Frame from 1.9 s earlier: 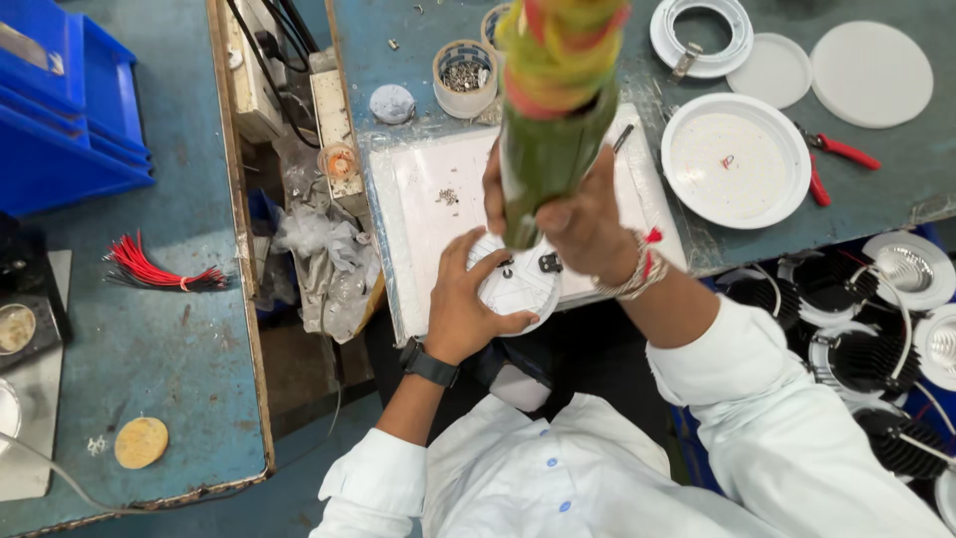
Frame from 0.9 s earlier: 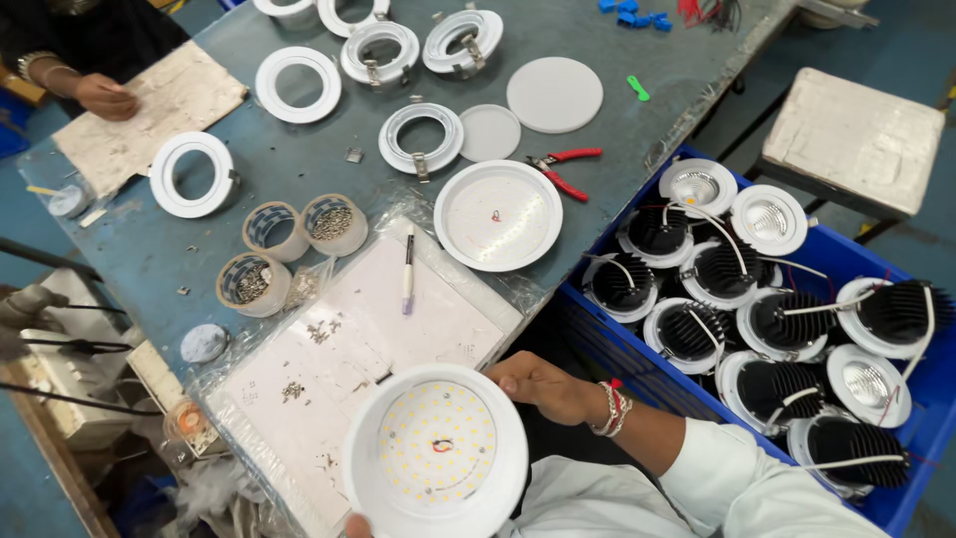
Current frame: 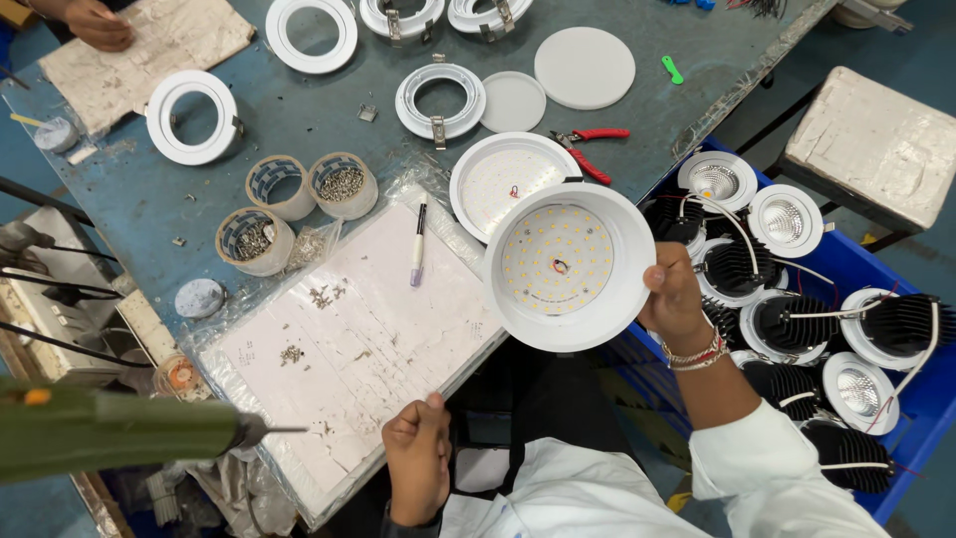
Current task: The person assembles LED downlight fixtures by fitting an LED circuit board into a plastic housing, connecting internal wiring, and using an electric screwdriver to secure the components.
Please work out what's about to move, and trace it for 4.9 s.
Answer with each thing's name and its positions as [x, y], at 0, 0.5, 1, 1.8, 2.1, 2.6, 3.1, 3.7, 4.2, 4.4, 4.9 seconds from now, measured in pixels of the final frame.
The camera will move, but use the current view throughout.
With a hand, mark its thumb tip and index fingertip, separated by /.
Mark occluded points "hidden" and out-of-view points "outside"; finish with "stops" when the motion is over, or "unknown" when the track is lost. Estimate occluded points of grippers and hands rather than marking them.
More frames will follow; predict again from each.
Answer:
white downlight housing with LED board: [569, 269] [481, 395] [432, 363] [442, 372] [443, 380] [452, 370] [446, 338] [446, 327] stops
left hand: [435, 398]/[437, 433] [437, 403]/[449, 374] [405, 392]/[415, 360] [424, 400]/[422, 369] [429, 407]/[424, 366] [437, 399]/[440, 359] [282, 526]/[265, 519] [309, 522]/[295, 520] [288, 526]/[284, 513] outside/[346, 527] outside
right hand: [656, 274]/[612, 271] [536, 365]/[517, 353] [564, 226]/[558, 216] [476, 147]/[472, 146] [444, 178]/[445, 190] [490, 326]/[483, 308] [501, 295]/[497, 301] [545, 315]/[539, 325] [435, 505]/[430, 511] outside outside

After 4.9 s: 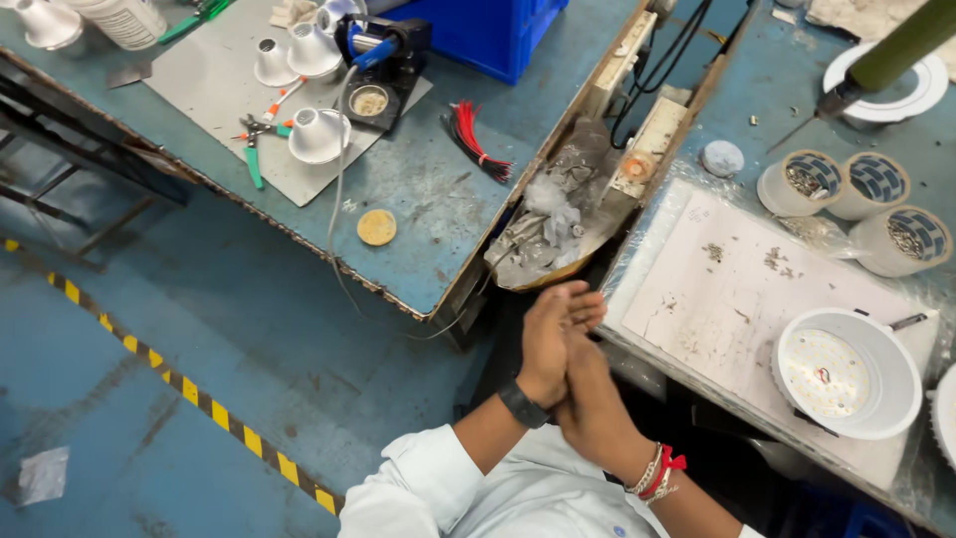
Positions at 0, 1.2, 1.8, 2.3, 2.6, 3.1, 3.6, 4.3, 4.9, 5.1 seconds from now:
crumpled off-white cloth: [291, 12] [414, 95] [784, 342] [775, 387] [941, 357] [799, 379] [755, 411] [748, 401] [735, 386] [685, 375]
left hand: [562, 286]/[585, 279] [405, 111]/[399, 98] [730, 331]/[723, 312] [732, 402]/[769, 344] [724, 402]/[785, 381] [677, 429]/[681, 424] [680, 465]/[695, 468] [638, 447]/[650, 450] [669, 448]/[689, 462] [665, 449]/[683, 461]
right hand: [571, 385]/[566, 332] outside [710, 436]/[775, 377] [716, 381]/[713, 343] [890, 350]/[862, 312] [757, 398]/[717, 351] [720, 418]/[675, 386] [710, 418]/[677, 380] [703, 398]/[671, 369] [659, 390]/[632, 360]

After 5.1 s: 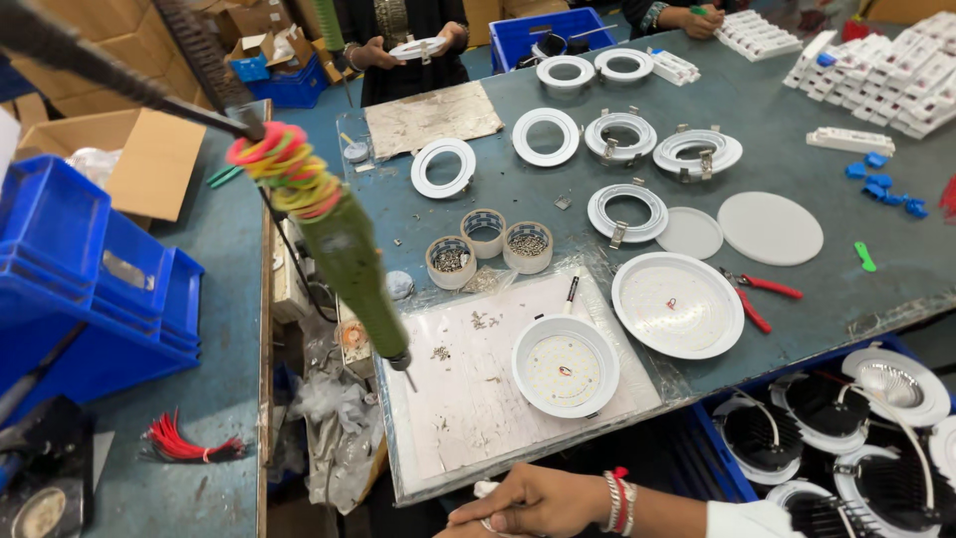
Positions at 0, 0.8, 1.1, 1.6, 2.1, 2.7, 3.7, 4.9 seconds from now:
white downlight housing with LED board: [565, 366] [565, 366] [565, 366] [565, 366] [565, 366] [565, 366] [568, 376] [564, 389]
crumpled off-white cloth: [488, 501] [512, 487] [499, 508] [574, 477] [676, 366] [545, 423] [572, 349] [549, 404]
left hand: outside/[588, 530] outside outside outside/[563, 534] [563, 409]/[590, 351] [571, 459]/[545, 394] [528, 377]/[525, 361] [532, 397]/[532, 369]
right hand: [490, 527]/[459, 519] [514, 517]/[486, 511] [506, 537]/outside [567, 499]/[543, 494] [703, 353]/[706, 339] [537, 441]/[526, 404] [564, 362]/[574, 346] [540, 405]/[543, 393]

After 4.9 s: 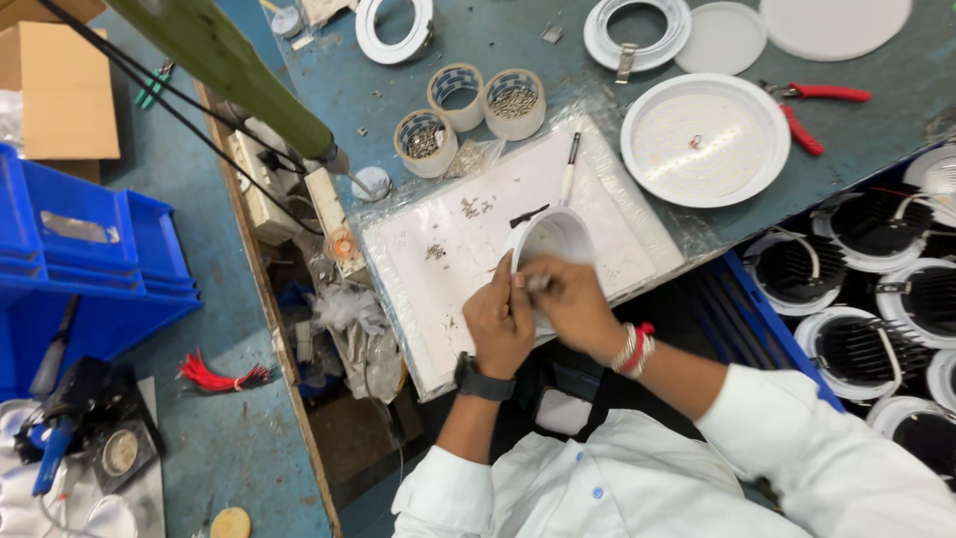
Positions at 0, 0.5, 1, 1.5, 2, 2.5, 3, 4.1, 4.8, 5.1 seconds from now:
white downlight housing with LED board: [550, 262] [543, 260] [563, 254] [552, 272] [535, 278] [507, 267] [484, 271] [496, 281] stops
crumpled off-white cloth: [535, 282] [546, 309] [539, 287] [532, 265] [561, 234] [595, 69] [587, 84] stops
small frosted diffuser disc: [720, 39] [720, 39] [720, 39] [720, 39] [720, 39] [720, 39] [720, 39] [718, 24] outside [885, 161]
left hand: [517, 276]/[513, 247] [525, 272]/[524, 245] [541, 262]/[543, 236] [521, 271]/[516, 248] [499, 280]/[492, 258] [443, 293]/[449, 280] [514, 329]/[497, 317] [449, 298]/[437, 289] [460, 284]/[446, 282] [456, 285]/[443, 290]
right hand: [528, 282]/[529, 269] [548, 322]/[531, 312] [584, 304]/[564, 291] [541, 290]/[524, 272] [563, 243]/[553, 231] [608, 85]/[602, 54] [553, 326]/[549, 316] [748, 38]/[746, 30] outside [887, 190]/[872, 183]

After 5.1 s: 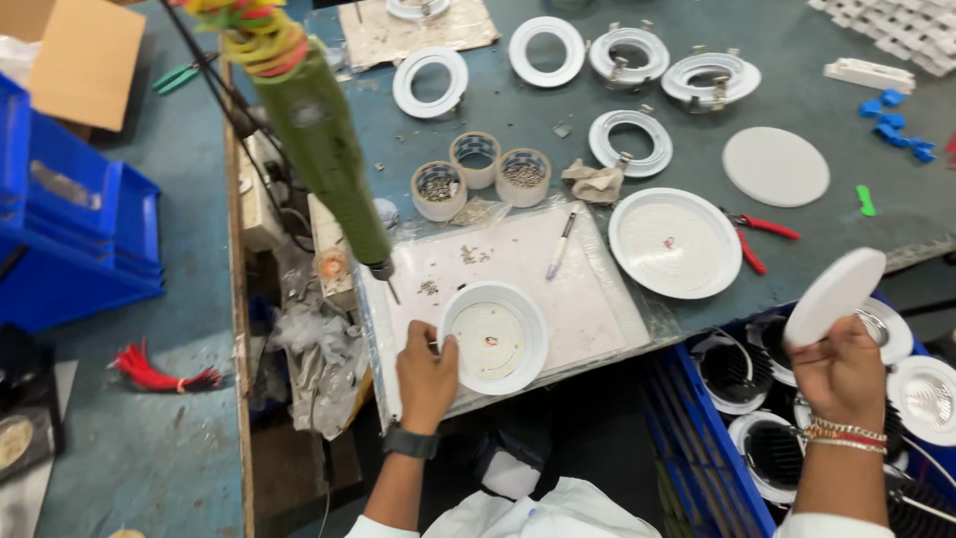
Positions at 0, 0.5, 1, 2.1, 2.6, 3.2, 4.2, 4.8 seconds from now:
white downlight housing with LED board: [491, 338] [476, 345] [467, 352] [456, 360] [454, 377] [475, 385] [465, 390] [474, 386]
small frosted diffuser disc: [835, 296] [496, 360] [484, 357] [463, 365] [449, 381] hidden hidden hidden
left hand: [450, 337]/[436, 339] [447, 351]/[427, 330] [465, 384]/[433, 350] [450, 366]/[417, 335] [417, 373]/[411, 349] [454, 407]/[460, 340] [455, 410]/[441, 347] [462, 408]/[464, 343]
right hand: [835, 321]/[823, 313] [535, 338]/[524, 316] [473, 393]/[514, 303] [459, 395]/[465, 325] [481, 386]/[478, 324] [494, 408]/[475, 357] [490, 414]/[460, 364] [514, 368]/[477, 349]

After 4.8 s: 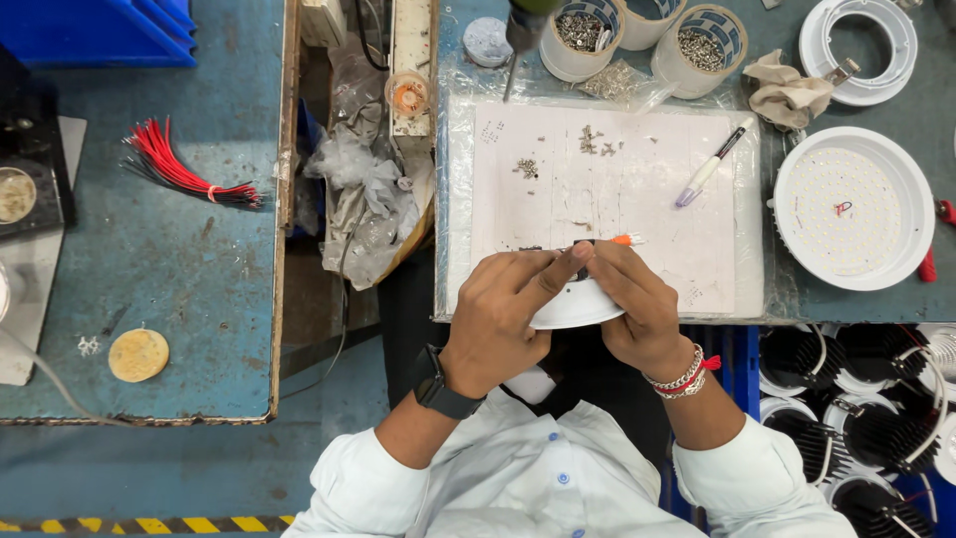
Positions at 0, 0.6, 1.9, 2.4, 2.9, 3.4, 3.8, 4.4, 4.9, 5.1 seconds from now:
white downlight housing with LED board: [568, 294] [577, 287] [585, 287] [592, 274] [595, 274] [582, 284] [578, 284] [584, 279] [567, 273] [565, 271]
left hand: [536, 309]/[585, 244] [541, 304]/[594, 241] [532, 302]/[601, 242] [529, 297]/[599, 224] [540, 290]/[600, 224] [539, 297]/[607, 232] [544, 295]/[611, 229] [535, 289]/[600, 220] [529, 285]/[592, 212] [528, 284]/[590, 212]
right hand: [608, 284]/[586, 252] [560, 287]/[616, 235] [619, 132]/[623, 130] [689, 206]/[681, 206] [642, 271]/[624, 274] [600, 280]/[595, 282] [595, 283]/[594, 281] [587, 264]/[608, 262] [573, 261]/[600, 260] [573, 261]/[602, 259]

